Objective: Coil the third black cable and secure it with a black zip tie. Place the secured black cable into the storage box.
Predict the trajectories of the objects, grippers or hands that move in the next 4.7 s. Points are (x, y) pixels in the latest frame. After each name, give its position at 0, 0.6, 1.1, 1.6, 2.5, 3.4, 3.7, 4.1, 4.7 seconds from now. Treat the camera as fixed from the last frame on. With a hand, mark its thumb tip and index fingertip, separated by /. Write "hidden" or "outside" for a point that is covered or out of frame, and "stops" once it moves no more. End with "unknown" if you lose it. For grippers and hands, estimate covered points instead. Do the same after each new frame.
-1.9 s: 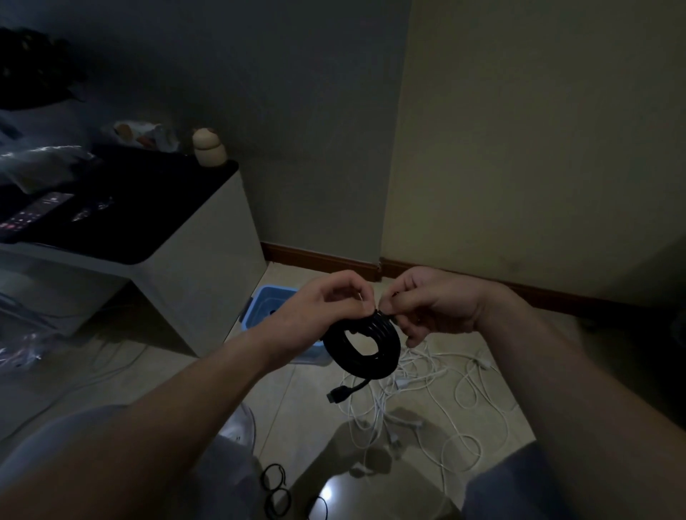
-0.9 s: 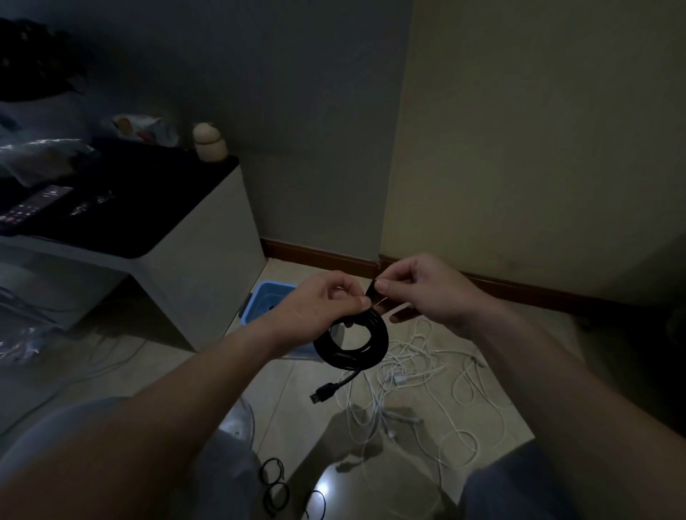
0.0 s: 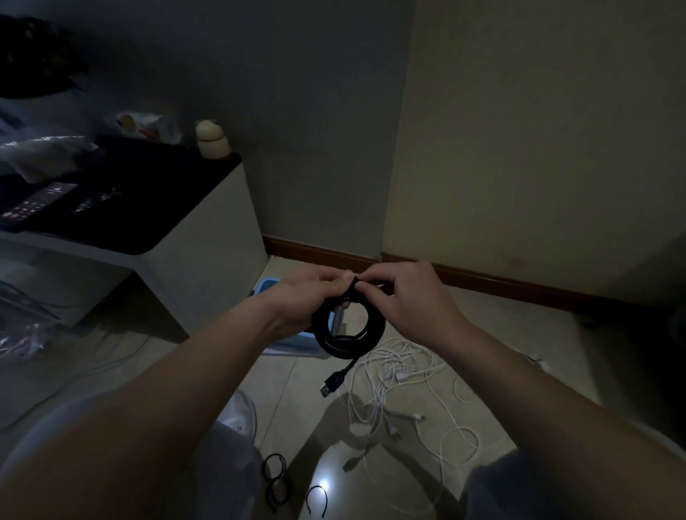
coiled black cable: (349, 325) (343, 323) (346, 324) (351, 330) (327, 284) (280, 301) (279, 307) (284, 315) (279, 315)
left hand: (350, 276)/(362, 293) (349, 276)/(362, 291) (352, 282)/(364, 290) (370, 288)/(365, 291) (289, 297)/(294, 306) (270, 293)/(265, 297) (270, 300)/(256, 294) (265, 304)/(257, 289) (268, 321)/(261, 312)
right hand: (358, 282)/(350, 284) (361, 287)/(340, 281) (349, 295)/(353, 288) (362, 309)/(360, 288) (318, 274)/(324, 259) (292, 296)/(290, 291) (292, 310)/(284, 311) (295, 311)/(287, 310) (290, 315)/(281, 314)

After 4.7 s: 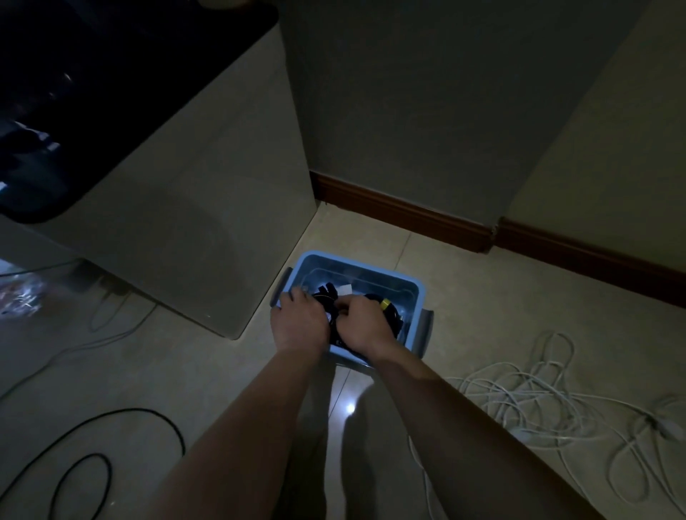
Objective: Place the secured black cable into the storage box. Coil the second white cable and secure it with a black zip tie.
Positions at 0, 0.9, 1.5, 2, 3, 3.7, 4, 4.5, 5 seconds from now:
white cable with plug: (520, 399) (520, 399) (520, 399) (565, 456) hidden hidden hidden outside hidden
left hand: (312, 317)/(301, 299) (427, 453)/(410, 448) (556, 480)/(536, 462) (535, 467)/(527, 447) unknown
right hand: (347, 316)/(332, 310) (503, 450)/(480, 426) (619, 492)/(600, 471) (571, 459)/(562, 440) unknown

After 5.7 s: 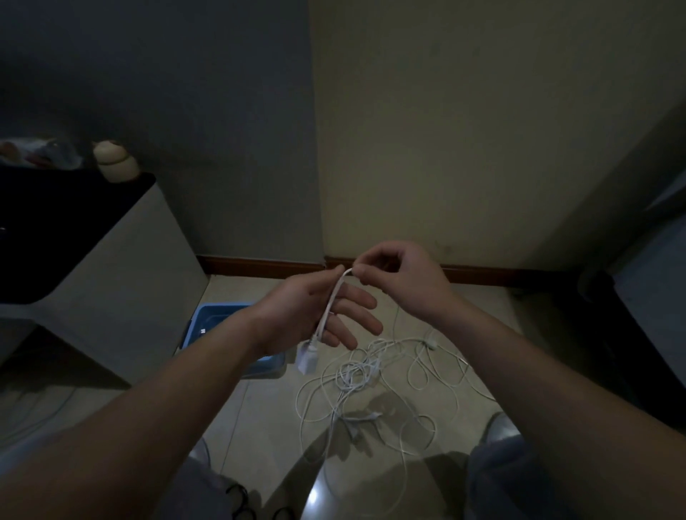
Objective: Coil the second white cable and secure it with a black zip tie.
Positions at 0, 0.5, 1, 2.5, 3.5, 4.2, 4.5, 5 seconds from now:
white cable with plug: (331, 300) (304, 282) (285, 282) (307, 288) (319, 307) (320, 292) (318, 275) (288, 272)
left hand: (344, 266)/(373, 310) (304, 244)/(328, 255) (272, 236)/(304, 237) (319, 253)/(337, 277) (325, 253)/(357, 311) (331, 271)/(346, 296) (316, 244)/(329, 262) (270, 227)/(303, 228)
right hand: (352, 269)/(355, 269) (350, 287)/(349, 288) (320, 321)/(303, 307) (348, 289)/(344, 301) (326, 302)/(356, 307) (354, 276)/(358, 279) (353, 304)/(348, 305) (333, 316)/(318, 328)

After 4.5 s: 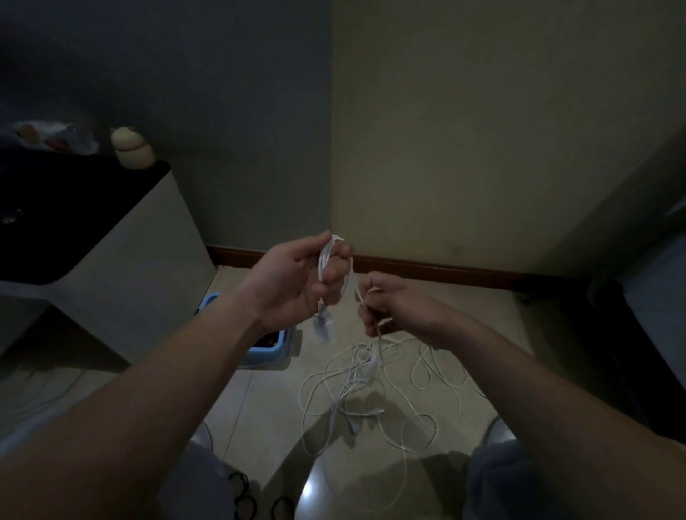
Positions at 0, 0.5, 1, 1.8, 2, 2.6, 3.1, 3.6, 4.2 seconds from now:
white cable with plug: (333, 268) (303, 264) (333, 303) (336, 276) (316, 262) (302, 261) (341, 289) (342, 282) (305, 265)
left hand: (334, 237)/(347, 256) (287, 219)/(319, 221) (348, 263)/(364, 300) (337, 239)/(339, 256) (298, 216)/(316, 229) (290, 213)/(323, 239) (348, 247)/(373, 299) (347, 248)/(348, 273) (294, 219)/(328, 243)
right hand: (365, 299)/(361, 299) (345, 310)/(330, 321) (357, 288)/(346, 296) (369, 268)/(370, 286) (356, 297)/(343, 304) (341, 301)/(328, 307) (356, 269)/(385, 270) (367, 269)/(368, 292) (335, 318)/(326, 321)

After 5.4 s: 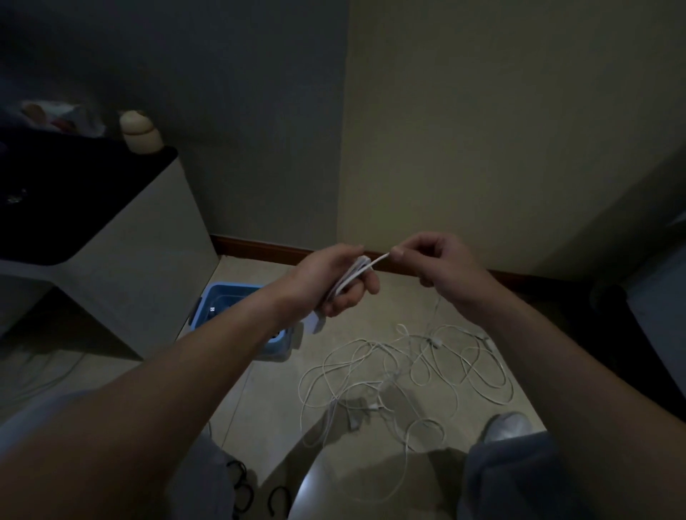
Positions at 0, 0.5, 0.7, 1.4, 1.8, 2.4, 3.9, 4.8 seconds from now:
white cable with plug: (349, 277) (338, 269) (312, 254) (347, 310) (359, 308) (344, 271) (362, 277) (320, 246)
left hand: (358, 242)/(376, 292) (344, 230)/(349, 242) (310, 218)/(317, 221) (365, 251)/(384, 307) (388, 272)/(382, 315) (346, 234)/(353, 249) (371, 244)/(378, 289) (300, 199)/(317, 221)
right hand: (389, 250)/(391, 260) (369, 275)/(358, 292) (346, 314)/(331, 303) (365, 311)/(359, 314) (377, 294)/(385, 282) (365, 285)/(350, 288) (378, 263)/(378, 266) (376, 292)/(370, 296)

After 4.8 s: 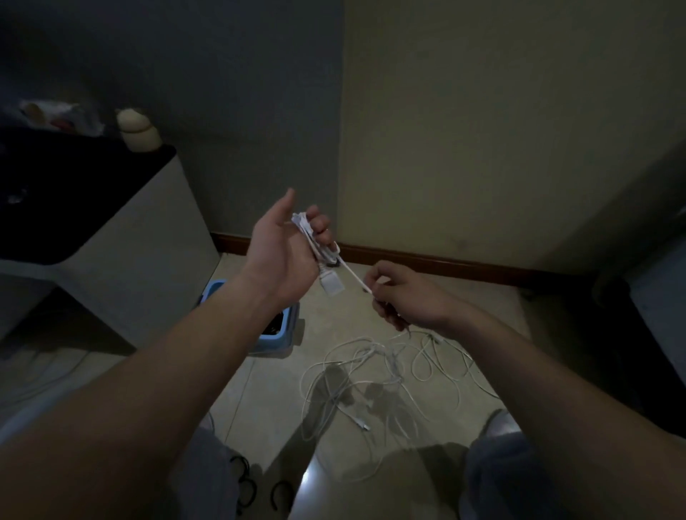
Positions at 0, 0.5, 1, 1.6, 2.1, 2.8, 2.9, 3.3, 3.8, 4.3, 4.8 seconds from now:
white cable with plug: (317, 241) (333, 250) (354, 279) (366, 285) (326, 239) (342, 256) (350, 260) (360, 275) (361, 295) (332, 241) (301, 238)
left hand: (297, 195)/(314, 216) (338, 220)/(351, 242) (381, 252)/(368, 294) (373, 255)/(367, 282) (302, 192)/(322, 213) (351, 228)/(370, 263) (357, 232)/(378, 274) (373, 238)/(372, 285) (380, 253)/(365, 288) (319, 205)/(328, 224) (286, 196)/(315, 215)
right hand: (375, 288)/(369, 291) (356, 292)/(339, 272) (374, 304)/(391, 313) (389, 263)/(389, 283) (366, 290)/(365, 297) (352, 292)/(340, 290) (356, 285)/(351, 277) (371, 283)/(379, 271) (374, 263)/(415, 277) (373, 293)/(375, 306) (350, 297)/(329, 290)

